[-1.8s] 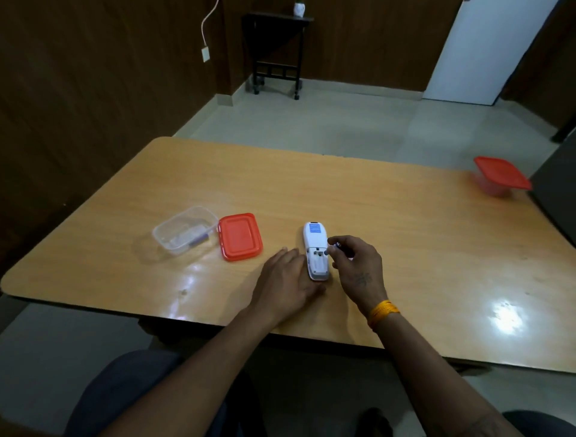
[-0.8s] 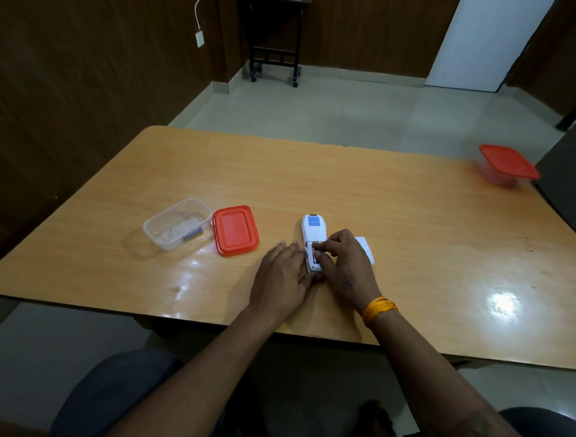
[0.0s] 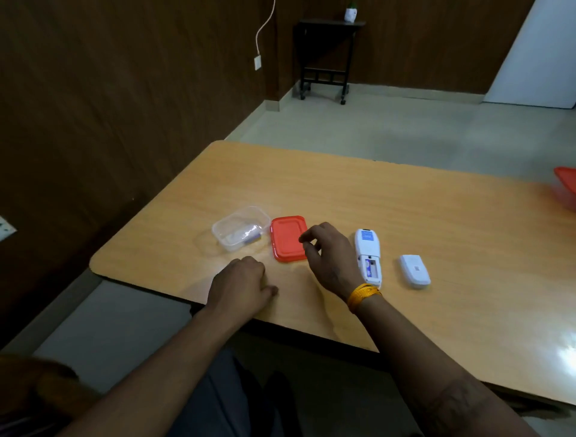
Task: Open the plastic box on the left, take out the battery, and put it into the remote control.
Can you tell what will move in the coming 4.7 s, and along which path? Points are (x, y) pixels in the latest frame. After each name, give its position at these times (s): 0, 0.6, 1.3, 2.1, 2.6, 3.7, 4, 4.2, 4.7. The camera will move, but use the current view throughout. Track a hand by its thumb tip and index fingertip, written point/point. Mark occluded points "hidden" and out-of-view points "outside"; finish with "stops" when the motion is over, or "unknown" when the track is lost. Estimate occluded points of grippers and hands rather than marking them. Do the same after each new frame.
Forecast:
small blue battery: (252, 239) (248, 237) (244, 234) (352, 251) (374, 268) (374, 268) (378, 268) (378, 268) hidden
white battery cover: (415, 270) (415, 270) (415, 270) (415, 270) (415, 270) (416, 268) (417, 267) (417, 266) (379, 271)
left hand: (277, 285)/(259, 282) (258, 270)/(244, 263) (258, 267)/(244, 262) (351, 292)/(337, 263) (375, 288)/(361, 248) (378, 286)/(363, 246) (370, 287)/(364, 247) (372, 288)/(362, 245) (357, 276)/(364, 241)
right hand: (307, 245)/(302, 241) (254, 227)/(244, 225) (246, 234)/(243, 231) (352, 256)/(350, 246) (379, 270)/(380, 270) (372, 272)/(383, 269) (410, 275)/(427, 270) (413, 280)/(426, 272) (372, 280)/(380, 261)

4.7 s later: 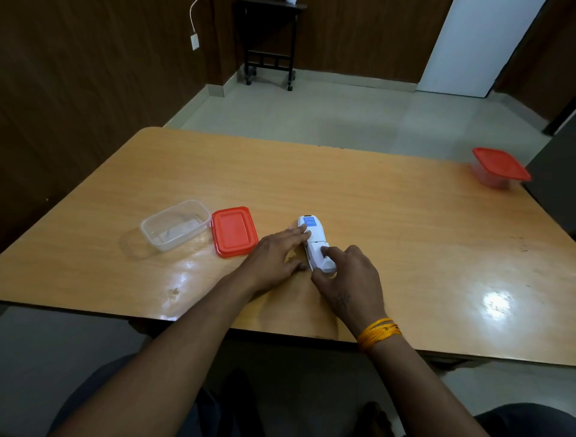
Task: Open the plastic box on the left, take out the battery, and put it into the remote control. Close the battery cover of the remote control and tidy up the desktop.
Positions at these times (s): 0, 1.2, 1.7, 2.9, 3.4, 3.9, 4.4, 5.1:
white remote control: (316, 243) (325, 237) (343, 256) (338, 256) stops
red plastic lid: (234, 231) (234, 231) (234, 231) (239, 225) (211, 211) (185, 215) (179, 219) (188, 236)
clear plastic box: (176, 225) (176, 225) (176, 225) (176, 225) (176, 225) (176, 225) (178, 235) (185, 250)
left hand: (303, 264)/(308, 228) (298, 263)/(297, 231) (300, 266)/(299, 244) (236, 234)/(226, 223) (176, 198)/(173, 198) (146, 210)/(147, 206) (141, 214)/(143, 214) (167, 197)/(167, 225)
right hand: (316, 267)/(324, 246) (328, 246)/(344, 244) (336, 271)/(361, 268) (250, 230)/(257, 243) (246, 221)/(235, 213) (209, 198)/(212, 204) (200, 198)/(208, 205) (192, 201)/(193, 205)

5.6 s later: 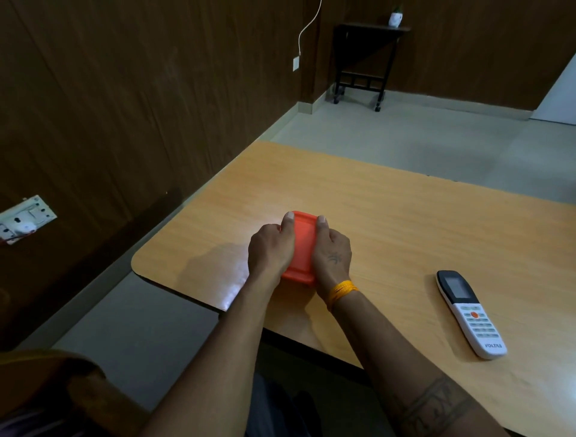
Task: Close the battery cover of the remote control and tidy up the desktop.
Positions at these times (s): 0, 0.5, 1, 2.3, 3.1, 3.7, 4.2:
white remote control: (471, 313) (471, 313) (471, 313) hidden (467, 288) (428, 236) (430, 236)
red plastic lid: (302, 247) (256, 239) (179, 237) (164, 231) stops
clear plastic box: (301, 261) (252, 254) (171, 253) (170, 253) (170, 253) hidden hidden
left hand: (286, 210)/(288, 236) (233, 232)/(232, 239) (146, 240)/(150, 232) (428, 280)/(432, 279) (454, 301)/(457, 285) (410, 246)/(415, 234) (417, 233)/(413, 222)
right hand: (323, 213)/(314, 248) (276, 217)/(276, 238) (180, 246)/(182, 249) (483, 291)/(471, 290) (481, 300)/(471, 299) (439, 243)/(432, 247) (448, 236)/(450, 237)

